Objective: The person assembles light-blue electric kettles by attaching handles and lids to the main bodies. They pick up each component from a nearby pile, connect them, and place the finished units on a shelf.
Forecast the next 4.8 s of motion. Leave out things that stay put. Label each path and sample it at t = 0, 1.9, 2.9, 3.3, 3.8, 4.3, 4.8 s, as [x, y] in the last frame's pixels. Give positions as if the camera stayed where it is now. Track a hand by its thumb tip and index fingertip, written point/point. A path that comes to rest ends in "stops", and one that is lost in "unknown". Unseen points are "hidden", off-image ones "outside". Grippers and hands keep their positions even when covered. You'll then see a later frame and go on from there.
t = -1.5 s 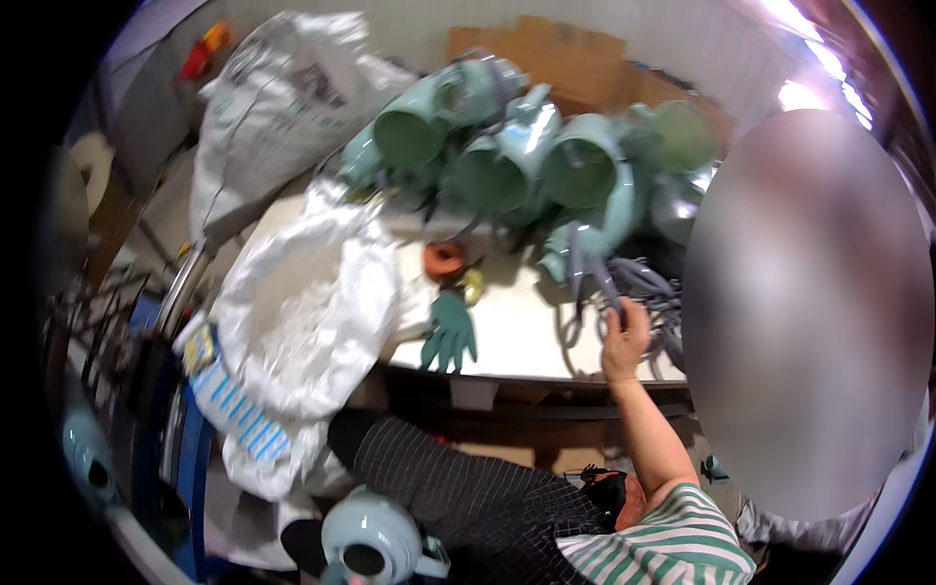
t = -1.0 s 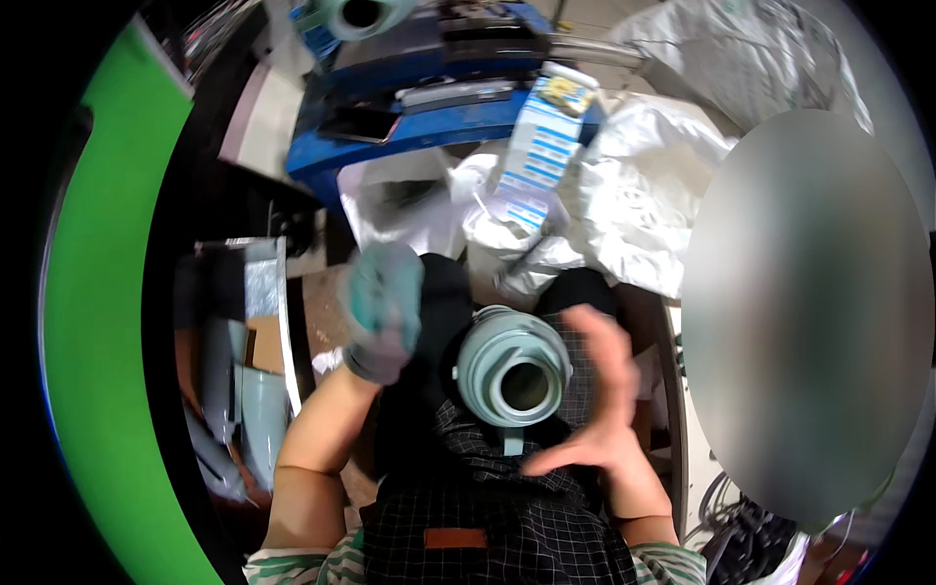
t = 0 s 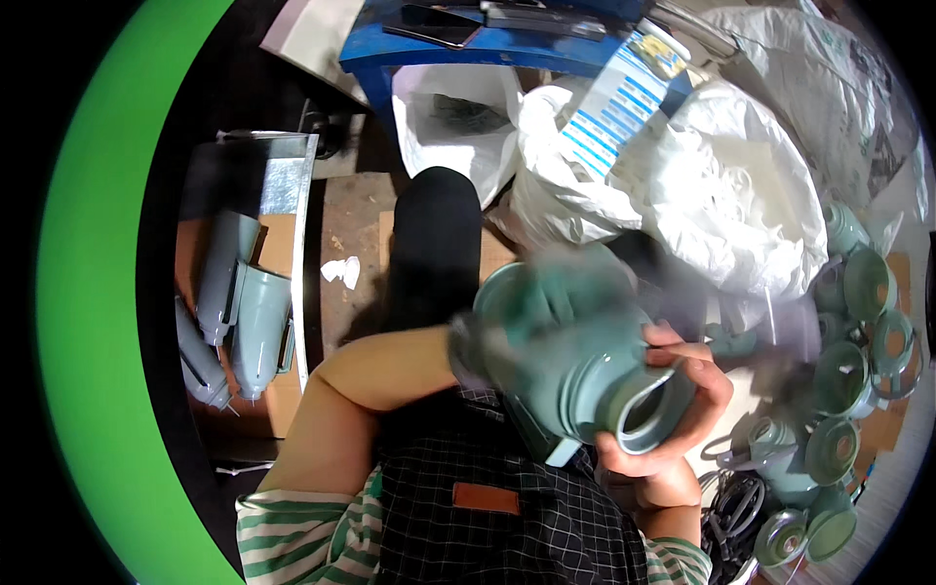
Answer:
light-blue kettle body: [578, 366] [769, 558] hidden hidden hidden hidden outside
light-blue kettle body: [260, 329] hidden [232, 302] [552, 306] [581, 330] [531, 301] [516, 278]
left hand: [586, 318]/[591, 298] [544, 207]/[561, 161] [259, 321]/[252, 308] [419, 239]/[434, 235] [584, 397]/[585, 278] [524, 367]/[530, 333] [527, 353]/[543, 282]
right hand: [590, 453]/[693, 355] outside [540, 327]/[540, 323] [709, 393]/[693, 264] [539, 370]/[604, 294] [512, 337]/[535, 282] [517, 316]/[533, 249]

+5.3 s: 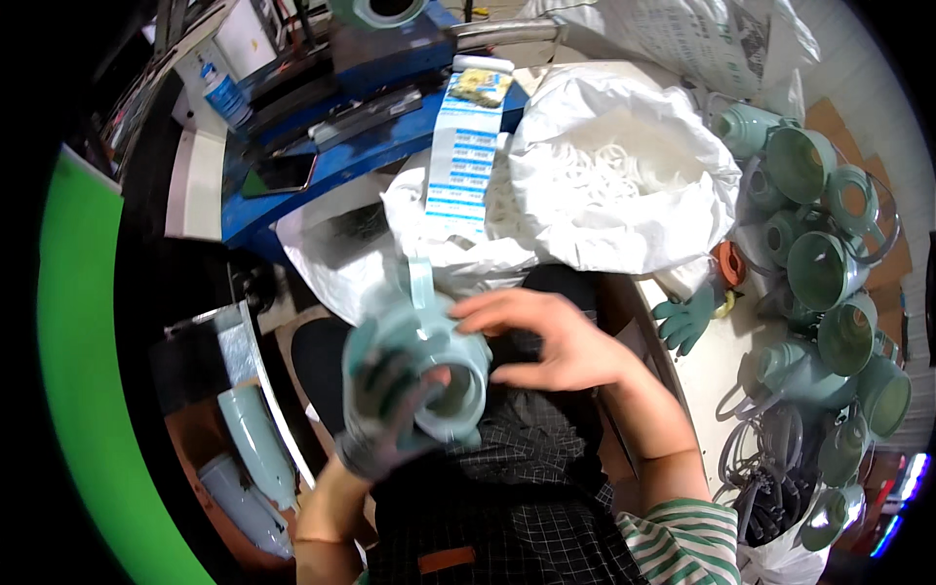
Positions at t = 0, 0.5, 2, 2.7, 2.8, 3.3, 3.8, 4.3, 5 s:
light-blue kettle body: [424, 366] [569, 409] [475, 375] [516, 419] [515, 418] [520, 419] [540, 373] [440, 353] [385, 385]
blue and white barcode sticker: hidden hidden hidden hidden hidden [446, 184] [437, 188] [393, 321] [389, 304]
white sealing ring: hidden [592, 186] [447, 360] hidden hidden hidden hidden hidden hidden
left hand: [470, 427]/[447, 371] [506, 429]/[467, 362] [421, 378]/[423, 364] [453, 211]/[437, 188] [452, 184]/[431, 171] [433, 186]/[428, 172] [424, 190]/[421, 180] [377, 330]/[377, 325] [361, 323]/[313, 286]
right hand: [496, 359]/[474, 315] [590, 193]/[594, 191] [461, 427]/[465, 404] [640, 445]/[638, 394] [641, 437]/[640, 396] [643, 454]/[617, 408] [646, 453]/[638, 393] [526, 464]/[557, 390] [532, 463]/[549, 376]

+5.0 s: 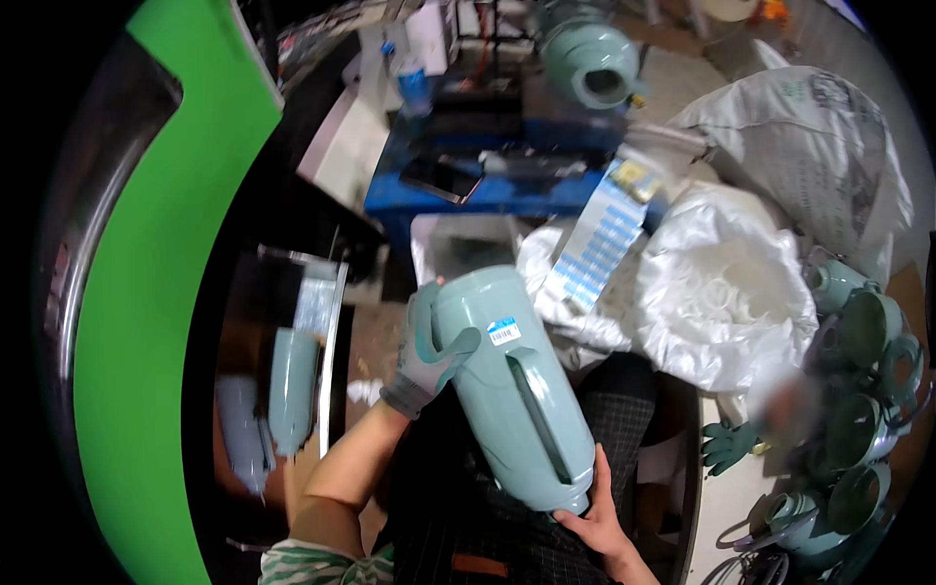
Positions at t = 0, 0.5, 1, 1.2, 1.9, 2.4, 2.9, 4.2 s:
light-blue kettle body: [588, 58] [590, 42] [494, 453] [496, 443] [624, 470] [674, 525] [683, 539] [568, 484]
light-blue kettle body: [515, 388] [729, 330] [622, 68] [572, 37] [572, 74] stops
gray curved handle: hidden hidden hidden hidden hidden [781, 568] [698, 497] [681, 366]
left hand: [473, 336]/[445, 286] [609, 148]/[602, 102] [476, 464]/[480, 450] [473, 462]/[482, 459] [508, 473]/[508, 460] [551, 543]/[570, 538] [590, 453]/[617, 385] [573, 420]/[600, 415]
right hand: [554, 515]/[601, 448] [723, 476]/[725, 425] [698, 170]/[658, 155] [626, 68]/[611, 79] [768, 508]/[782, 507] [795, 556]/[792, 567] [690, 515]/[713, 517] [570, 562]/[629, 487]

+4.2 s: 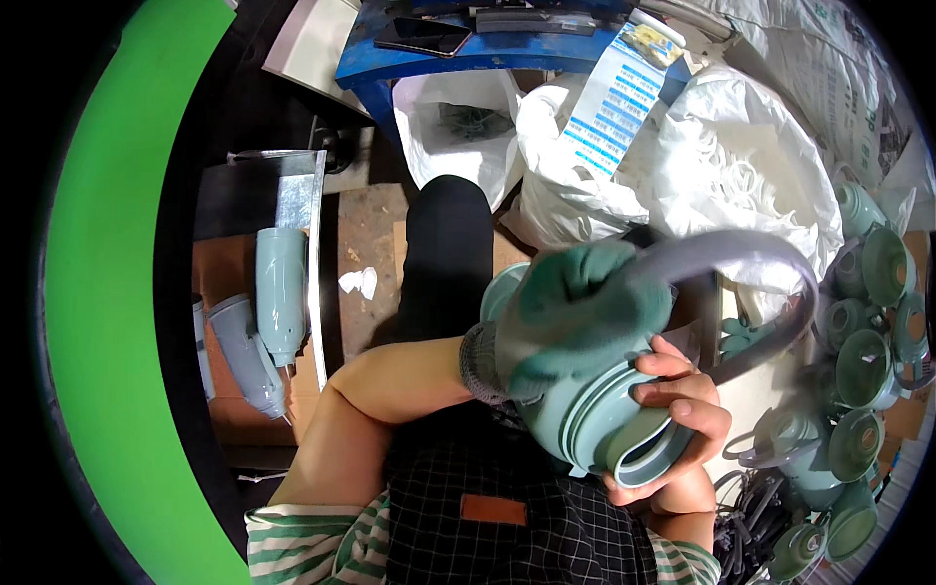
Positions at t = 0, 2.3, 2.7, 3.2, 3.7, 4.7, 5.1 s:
light-blue kettle body: [592, 388] hidden hidden [882, 460] stops
light-blue kettle body: [281, 292] [281, 292] [272, 293] [225, 235] [613, 383] [478, 328] [493, 227]
left hand: [609, 309]/[639, 303] [391, 246]/[366, 236] [316, 258]/[302, 234] [273, 278]/[260, 260] [526, 314]/[509, 241] [503, 383]/[516, 360] [515, 337]/[485, 234]
right hand: [593, 484]/[667, 398] [874, 424]/[876, 405] [526, 345]/[524, 338] [516, 321]/[514, 305] [564, 384]/[627, 308] [481, 351]/[486, 292] [493, 286]/[496, 215]

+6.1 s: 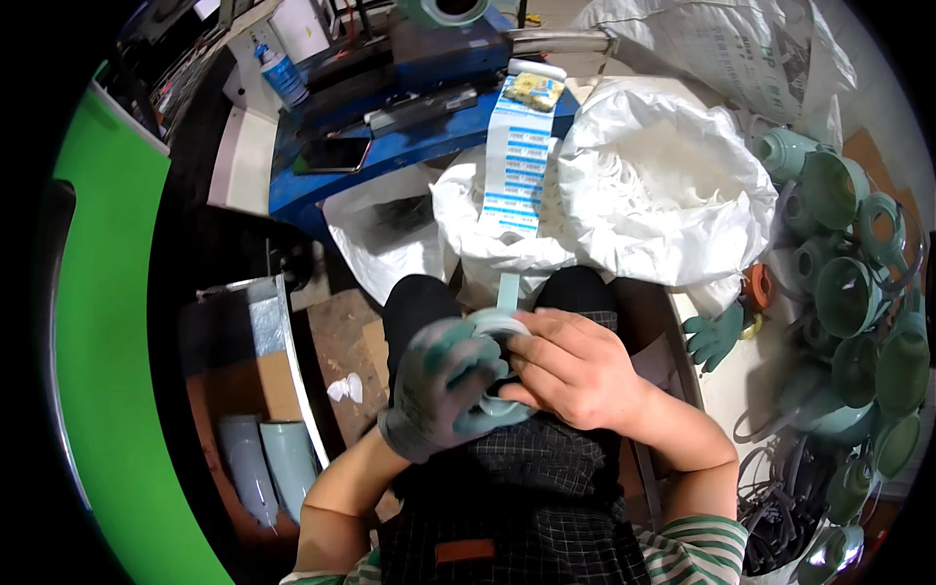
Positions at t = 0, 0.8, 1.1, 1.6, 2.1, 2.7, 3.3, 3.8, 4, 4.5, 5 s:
light-blue kettle body: [446, 10] [446, 10] [446, 10] [446, 10] [446, 10] [446, 10] [446, 10] [446, 10] outside [465, 415] [485, 400]
light-blue kettle body: [487, 366] [492, 343] [486, 351] [549, 396] [540, 401] [510, 344] [495, 349] [566, 275] [664, 186] [462, 1] [309, 39]
blue and white barcode sticker: hidden hidden hidden hidden [494, 207] [388, 196] [439, 318] hidden hidden hidden hidden
left hand: [507, 397]/[499, 359] [463, 340]/[457, 329] [461, 350]/[462, 337] [539, 375]/[542, 330] [483, 206]/[470, 176] [393, 212]/[390, 203] [421, 327]/[403, 326] [487, 116]/[451, 54] [489, 69]/[469, 28] [447, 436]/[457, 429] [448, 458]/[445, 444]
right hand: [508, 395]/[521, 359] [495, 396]/[504, 376] [494, 398]/[506, 379] [662, 428]/[663, 385] [666, 429]/[657, 389] [587, 460]/[617, 395] [563, 460]/[589, 416] [665, 412]/[651, 347] [725, 349]/[732, 285] [510, 20]/[543, 18] [481, 119]/[506, 93]

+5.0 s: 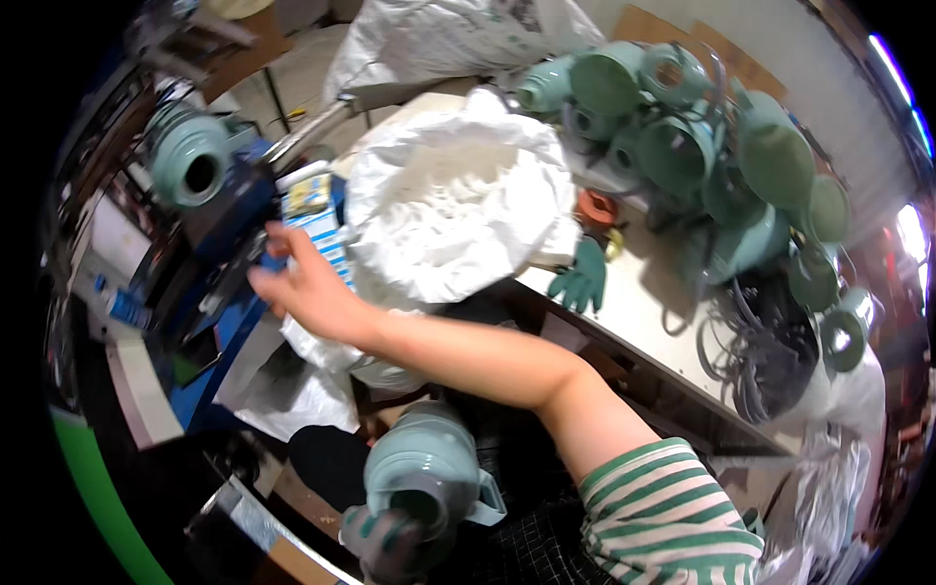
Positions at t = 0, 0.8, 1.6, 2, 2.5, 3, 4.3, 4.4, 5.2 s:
light-blue kettle body: [424, 471] [480, 437] [433, 456] [452, 463] [436, 478] [443, 504] [415, 418] [429, 378] [423, 432]
gray curved handle: hidden [682, 245] [335, 306] [362, 344] [324, 332] [344, 421] [368, 249] [399, 214] [394, 251]
left hand: [439, 530]/[424, 523] [457, 480]/[429, 453] [299, 402]/[325, 406] [366, 407]/[391, 412] [322, 465]/[346, 453] [333, 542]/[289, 506] [360, 493]/[333, 458] [319, 480]/[296, 455] [432, 451]/[411, 429]
right hand: [264, 272]/[274, 231] [680, 307]/[696, 310] [511, 472]/[487, 386] [522, 479]/[503, 395] [502, 417]/[487, 306] [452, 409]/[398, 365] [450, 328]/[475, 331] [488, 267]/[506, 282] [476, 289]/[495, 310]

